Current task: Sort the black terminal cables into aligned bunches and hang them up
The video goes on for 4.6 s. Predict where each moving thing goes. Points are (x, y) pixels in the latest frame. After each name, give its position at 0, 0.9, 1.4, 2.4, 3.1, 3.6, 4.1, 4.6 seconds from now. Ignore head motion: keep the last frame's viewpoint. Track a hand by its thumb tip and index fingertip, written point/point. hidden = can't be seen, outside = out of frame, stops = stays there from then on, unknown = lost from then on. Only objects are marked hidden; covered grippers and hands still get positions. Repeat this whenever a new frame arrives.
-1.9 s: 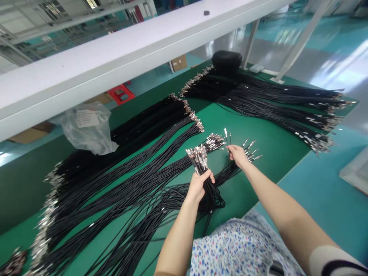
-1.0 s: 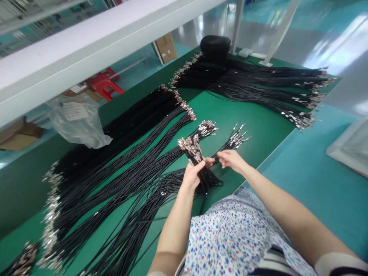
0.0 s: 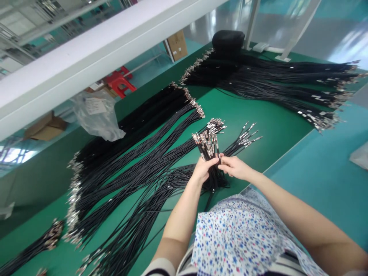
right hand: (218, 167)/(225, 169) (234, 150)/(237, 157) (231, 148)/(233, 154) (232, 148)/(233, 153) (230, 153)/(238, 159) (219, 158)/(221, 163) (219, 168)/(223, 173) (242, 168)/(246, 175)

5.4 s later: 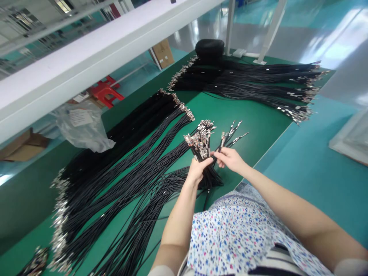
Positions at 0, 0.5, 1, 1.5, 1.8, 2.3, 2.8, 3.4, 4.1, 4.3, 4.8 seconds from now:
thick bunch of black terminal cables: (207, 170) (205, 168) (202, 165) (202, 165) (205, 167) (204, 167) (205, 166) (204, 168) (207, 169) (203, 167) (201, 165)
left hand: (212, 159)/(211, 155) (208, 155)/(207, 155) (204, 152)/(205, 152) (204, 153)/(205, 152) (209, 155)/(207, 150) (206, 153)/(205, 155) (208, 153)/(206, 153) (206, 154)/(205, 155) (210, 158)/(209, 156) (208, 157)/(207, 153) (204, 154)/(204, 152)
right hand: (214, 153)/(217, 158) (224, 139)/(225, 143) (225, 142)/(228, 144) (210, 160)/(215, 163) (208, 149)/(211, 154) (223, 146)/(226, 152) (225, 147)/(225, 149) (228, 148)/(228, 150) (213, 146)/(216, 150) (223, 138)/(225, 142) (221, 133)/(222, 134)

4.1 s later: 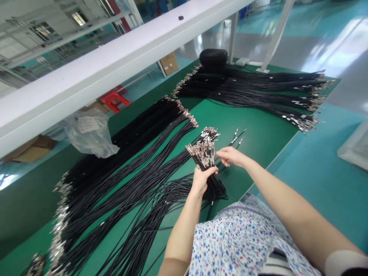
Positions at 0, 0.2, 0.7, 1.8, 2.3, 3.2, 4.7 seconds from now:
thick bunch of black terminal cables: (211, 179) (207, 177) (205, 175) (209, 163) (207, 169) (211, 169) (215, 172)
single black terminal cable: (225, 150) (225, 150) (225, 150) (225, 150) (225, 150) (225, 150) (223, 173)
left hand: (215, 168)/(214, 165) (212, 166)/(212, 162) (209, 163)/(209, 160) (210, 151)/(210, 151) (210, 158)/(209, 151) (212, 158)/(209, 152) (218, 161)/(217, 156)
right hand: (217, 154)/(221, 158) (227, 145)/(229, 150) (225, 140)/(226, 141) (230, 139)/(230, 138) (211, 161)/(215, 162) (207, 148)/(211, 152) (218, 163)/(224, 165)

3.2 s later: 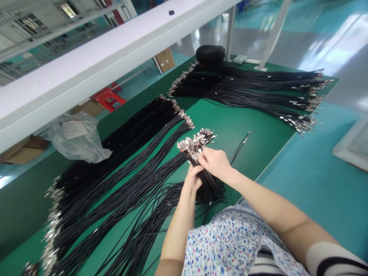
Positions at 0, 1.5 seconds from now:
single black terminal cable: (235, 157) (217, 184)
left hand: (206, 165)/(204, 158) (212, 169)/(211, 162)
right hand: (201, 155)/(206, 159) (212, 170)/(218, 171)

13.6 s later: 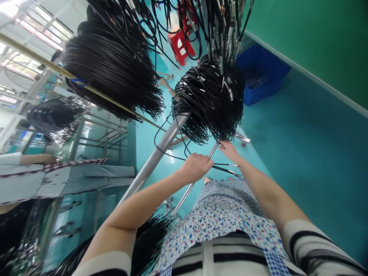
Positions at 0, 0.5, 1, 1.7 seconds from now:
thin bunch of black terminal cables: (190, 159) (214, 158) (221, 160) (211, 157)
left hand: (206, 164)/(205, 166) (229, 167)/(228, 166) (244, 165)/(237, 166) (235, 160)/(222, 168)
right hand: (221, 147)/(219, 143) (235, 177)/(230, 182) (293, 173)/(285, 165) (265, 149)/(261, 140)

